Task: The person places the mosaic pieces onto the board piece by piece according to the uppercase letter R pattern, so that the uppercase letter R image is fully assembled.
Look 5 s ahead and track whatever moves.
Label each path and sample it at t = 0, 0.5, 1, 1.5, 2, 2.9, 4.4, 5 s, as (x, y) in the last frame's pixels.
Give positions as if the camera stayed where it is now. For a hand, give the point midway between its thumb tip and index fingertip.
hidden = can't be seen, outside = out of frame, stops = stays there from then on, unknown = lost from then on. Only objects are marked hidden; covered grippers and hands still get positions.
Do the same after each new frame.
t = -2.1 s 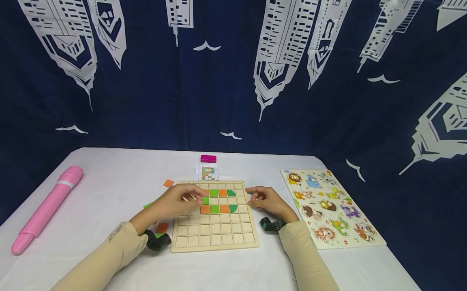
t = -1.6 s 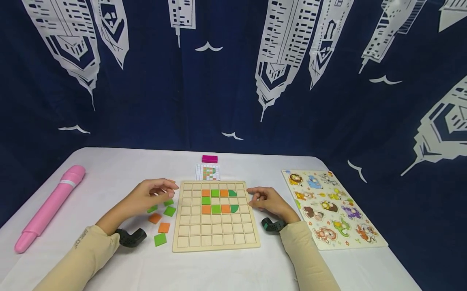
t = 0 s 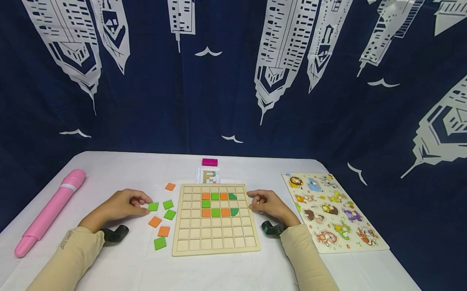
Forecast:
light green square tile: (153, 207) (154, 201) (167, 194) (196, 190) (218, 195) (234, 202) stops
left hand: (154, 208) (156, 204) (169, 196) (198, 192) (221, 198) (236, 205) (215, 207) (178, 203)

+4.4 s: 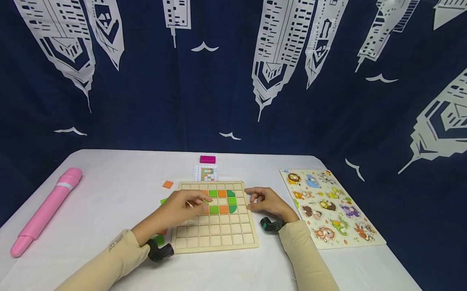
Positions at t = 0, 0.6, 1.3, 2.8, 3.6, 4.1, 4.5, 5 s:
light green square tile: (163, 201) (163, 201) (163, 201) (162, 195) (195, 206) (207, 213) (206, 217) (204, 218)
left hand: (213, 205) (176, 201) (165, 201) (165, 197) (197, 208) (210, 214) (208, 217) (207, 219)

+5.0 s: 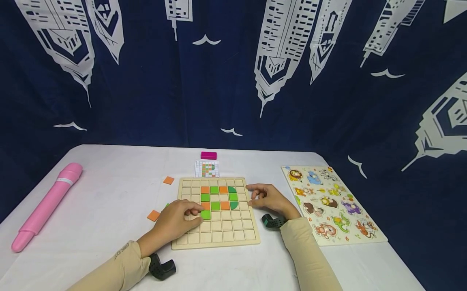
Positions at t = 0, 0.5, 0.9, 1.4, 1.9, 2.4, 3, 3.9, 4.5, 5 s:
orange square tile: (153, 216) (153, 216) (153, 216) (153, 216) (153, 216) (153, 216) (154, 215) (188, 210) (216, 211) (216, 214)
left hand: (209, 216) (208, 216) (205, 212) (181, 207) (163, 203) (159, 210) (157, 216) (191, 212) (217, 213) (217, 215)

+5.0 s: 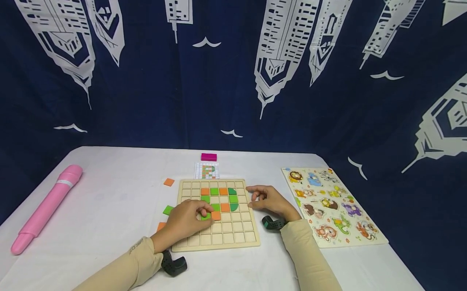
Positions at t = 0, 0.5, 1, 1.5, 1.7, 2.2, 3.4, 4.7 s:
left hand: (217, 217) (219, 217) (219, 218) (219, 217) (217, 214) (188, 201) (171, 183) (169, 189)

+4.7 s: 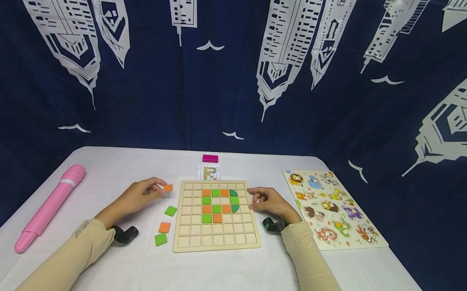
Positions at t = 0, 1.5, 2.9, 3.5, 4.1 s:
orange square tile: (168, 188) (209, 220) (207, 229) stops
left hand: (171, 189) (210, 221) (209, 231) (197, 216) (170, 206)

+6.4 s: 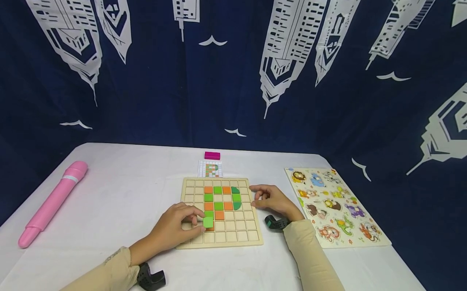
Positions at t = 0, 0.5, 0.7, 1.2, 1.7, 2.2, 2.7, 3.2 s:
light green square tile: (208, 222) (208, 232) (209, 234) stops
left hand: (210, 224) (210, 233) (211, 235) (212, 239) (211, 232) (183, 210) (171, 213) (170, 224)

